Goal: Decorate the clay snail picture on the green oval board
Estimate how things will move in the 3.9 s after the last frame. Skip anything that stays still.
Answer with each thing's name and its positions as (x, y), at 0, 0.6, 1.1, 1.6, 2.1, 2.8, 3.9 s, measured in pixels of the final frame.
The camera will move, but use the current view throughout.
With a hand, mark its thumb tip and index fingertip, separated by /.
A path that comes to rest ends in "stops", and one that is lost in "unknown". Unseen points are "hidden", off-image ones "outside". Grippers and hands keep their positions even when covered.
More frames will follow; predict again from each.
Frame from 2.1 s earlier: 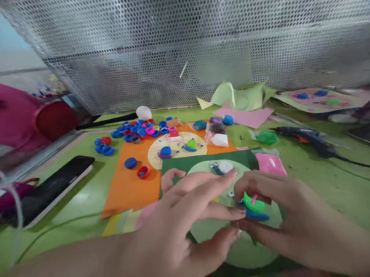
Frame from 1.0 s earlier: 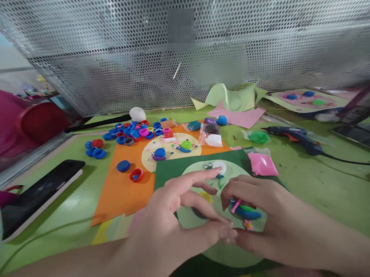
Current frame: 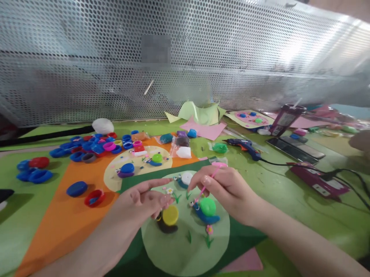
pink plastic sculpting tool: (205, 187) (209, 192) (209, 191) (203, 192) (201, 195) (202, 196) (194, 202)
right hand: (199, 177)/(193, 195) (199, 179)/(199, 206) (203, 172)/(200, 205) (200, 178)/(197, 199) (198, 182)/(193, 201) (200, 182)/(192, 205) (194, 193)/(188, 214)

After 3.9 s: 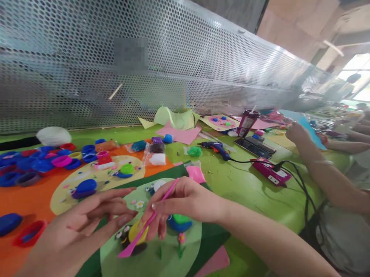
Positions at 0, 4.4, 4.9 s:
right hand: (150, 209)/(145, 232) (161, 195)/(153, 219) (161, 197)/(152, 215)

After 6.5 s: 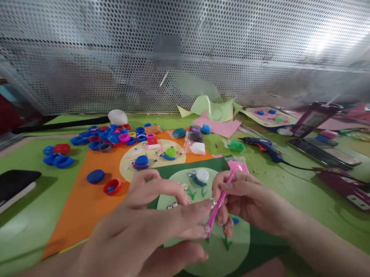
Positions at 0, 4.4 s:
pink plastic sculpting tool: (221, 200) (207, 211)
left hand: (191, 243)/(206, 212) (165, 246)/(163, 200)
right hand: (217, 186)/(215, 200) (203, 205)/(202, 220)

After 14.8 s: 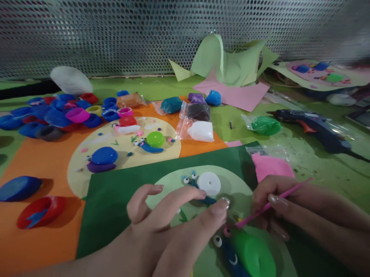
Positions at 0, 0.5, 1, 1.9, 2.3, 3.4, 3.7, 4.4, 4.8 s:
pink plastic sculpting tool: (272, 203) (283, 199) (296, 196) (306, 218) hidden hidden hidden hidden hidden
left hand: outside/(221, 213) (148, 225)/(166, 176) (129, 245)/(169, 222) (136, 232)/(163, 232) (144, 269)/(143, 176) unknown
right hand: (261, 197)/(254, 218) (279, 181)/(267, 202) (299, 178)/(285, 197) (304, 197)/(291, 222) unknown

